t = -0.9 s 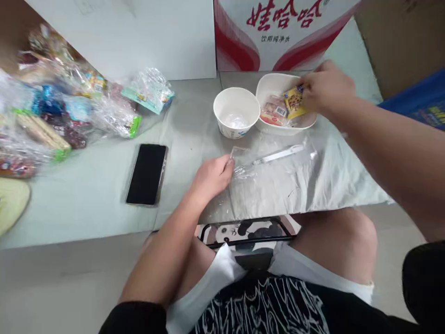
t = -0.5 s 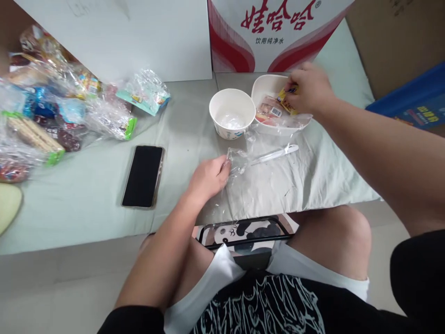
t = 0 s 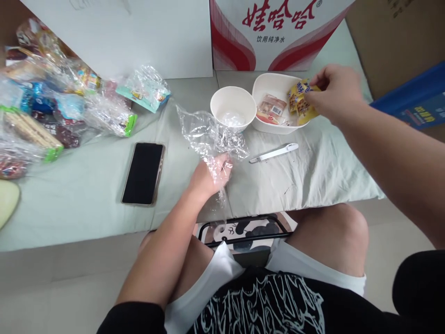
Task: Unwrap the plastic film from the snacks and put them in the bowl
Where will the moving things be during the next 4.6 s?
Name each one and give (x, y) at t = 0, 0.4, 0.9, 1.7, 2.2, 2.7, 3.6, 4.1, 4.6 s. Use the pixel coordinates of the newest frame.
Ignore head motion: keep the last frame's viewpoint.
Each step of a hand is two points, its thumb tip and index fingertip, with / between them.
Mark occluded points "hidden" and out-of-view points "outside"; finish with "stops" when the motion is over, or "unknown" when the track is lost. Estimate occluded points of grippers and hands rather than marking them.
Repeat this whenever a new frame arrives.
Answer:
clear plastic film: (211, 141) (217, 144) (209, 144) (215, 173) (254, 183) (250, 165) (250, 168) (249, 173) (246, 172)
left hand: (226, 163)/(229, 168) (227, 163)/(230, 165) (228, 163)/(228, 170) (228, 169)/(230, 169) (224, 164)/(225, 167) (197, 144)/(200, 142) (208, 165)/(205, 165) (206, 170)/(205, 173) (207, 165)/(201, 169)
right hand: (308, 95)/(310, 89) (300, 107)/(299, 106) (282, 117)/(305, 91) (218, 161)/(207, 161) (293, 191)/(295, 195) (288, 179)/(290, 180) (288, 168)/(290, 171) (289, 163)/(294, 153) (287, 161)/(287, 154)

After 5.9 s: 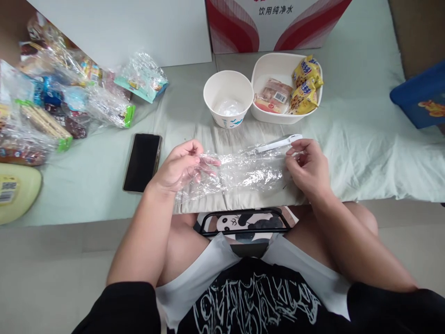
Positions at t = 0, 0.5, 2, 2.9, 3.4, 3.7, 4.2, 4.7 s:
clear plastic film: (241, 173) (245, 175) (232, 193) (242, 160) (237, 156) (239, 160) (250, 178) (251, 187)
left hand: (202, 161)/(195, 157) (210, 168)/(209, 163) (204, 171)/(207, 170) (197, 137)/(213, 135) (235, 159)/(239, 154) (225, 166)/(239, 163) (239, 175)/(244, 174) (231, 162)/(230, 167)
right hand: (287, 158)/(289, 148) (297, 148)/(306, 144) (253, 190)/(251, 166) (256, 158)/(254, 161) (253, 162)/(254, 161) (241, 172)/(244, 165) (242, 172)/(241, 166) (253, 161)/(250, 159)

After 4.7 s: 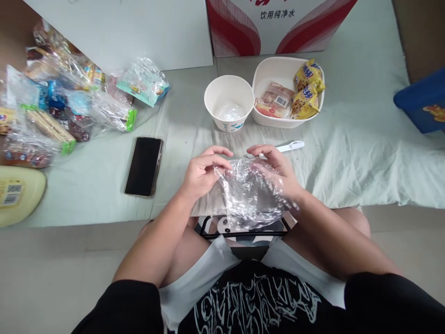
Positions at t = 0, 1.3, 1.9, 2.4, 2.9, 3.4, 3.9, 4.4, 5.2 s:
clear plastic film: (252, 193) (251, 179) (234, 169) (238, 163) (241, 165) (244, 172) (242, 160) (253, 168) (248, 162)
left hand: (231, 168)/(231, 173) (226, 154)/(223, 158) (223, 153)/(221, 154) (232, 157)/(223, 151) (234, 172)/(235, 165) (219, 157)/(222, 166) (234, 165)/(223, 155) (244, 172)/(237, 162) (245, 175)/(239, 173)
right hand: (253, 167)/(251, 164) (260, 153)/(262, 159) (260, 158)/(261, 146) (244, 169)/(256, 138) (245, 166)/(253, 166) (269, 156)/(262, 166) (249, 168)/(257, 152) (250, 176)/(255, 176) (243, 174)/(243, 173)

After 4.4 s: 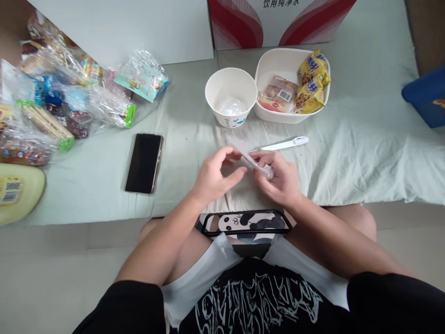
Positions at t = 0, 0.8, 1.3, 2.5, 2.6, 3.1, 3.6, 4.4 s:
clear plastic film: (256, 164) (251, 158) (253, 158) (216, 96) (215, 102) hidden hidden hidden
mint-green and blue snack packets: (143, 77) (143, 77) (143, 77) (143, 77) (143, 77) (143, 77) (143, 77) (138, 65)
left hand: (246, 168)/(239, 158) (247, 171)/(242, 169) (246, 175)/(237, 161) (225, 151)/(224, 147) (227, 153)/(225, 151) (225, 154)/(222, 160) (211, 146)/(208, 157) (127, 128)/(135, 133)
right hand: (253, 172)/(258, 172) (246, 170)/(245, 169) (254, 160)/(267, 151) (239, 78)/(229, 79) (231, 95)/(222, 89) (225, 100)/(223, 101) (208, 91)/(211, 89) (143, 96)/(137, 46)

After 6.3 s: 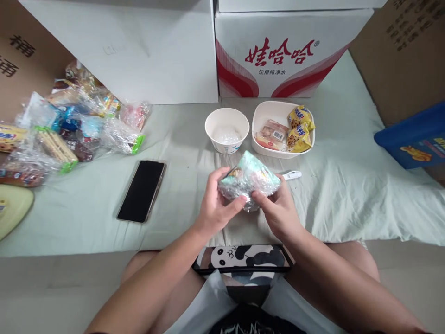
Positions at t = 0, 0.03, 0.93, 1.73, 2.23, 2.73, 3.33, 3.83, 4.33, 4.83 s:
mint-green and blue snack packets: (249, 180) (250, 178) (234, 170) (227, 165) (204, 155) (235, 177) (254, 188) (263, 185) (263, 185) (260, 193)
clear plastic film: (249, 188) (249, 187) (238, 174) (229, 167) (204, 160) (233, 177) (237, 186) (251, 184) (248, 186) (253, 212)
white-handled craft knife: (290, 175) (290, 175) (265, 180) (249, 189) (264, 175) (266, 172) (279, 175) (295, 179) stops
left hand: (247, 194)/(229, 170) (251, 199)/(230, 170) (234, 183)/(222, 165) (228, 183)/(202, 154) (203, 173)/(180, 152) (227, 189)/(216, 166) (219, 183)/(215, 168) (226, 177)/(215, 160) (230, 185)/(230, 184) (233, 230)/(236, 237)
right hand: (250, 192)/(260, 177) (252, 191)/(262, 178) (271, 193)/(265, 195) (255, 201)/(251, 208) (272, 186)/(268, 183) (275, 183)/(267, 172) (277, 189)/(272, 188) (327, 183)/(321, 178) (283, 194)/(282, 187) (281, 220)/(291, 232)

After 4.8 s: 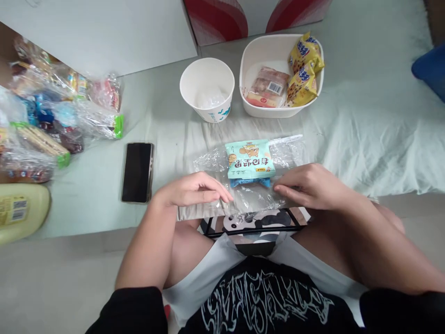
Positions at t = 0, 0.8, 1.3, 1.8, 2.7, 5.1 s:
mint-green and blue snack packets: (250, 162) (248, 167) (269, 151) (399, 70) (299, 64) (301, 74)
clear plastic film: (245, 184) (239, 187) (238, 177) (251, 168) (239, 157) (183, 116)
left hand: (223, 203)/(228, 209) (221, 151)/(217, 160) (202, 134)/(200, 144) (206, 138)/(205, 144) (212, 144)/(208, 150) (210, 146)/(209, 152)
right hand: (276, 188)/(287, 198) (249, 185)/(241, 156) (267, 166)/(276, 134) (368, 91)/(413, 31) (289, 70)/(314, 43) (287, 61)/(299, 48)

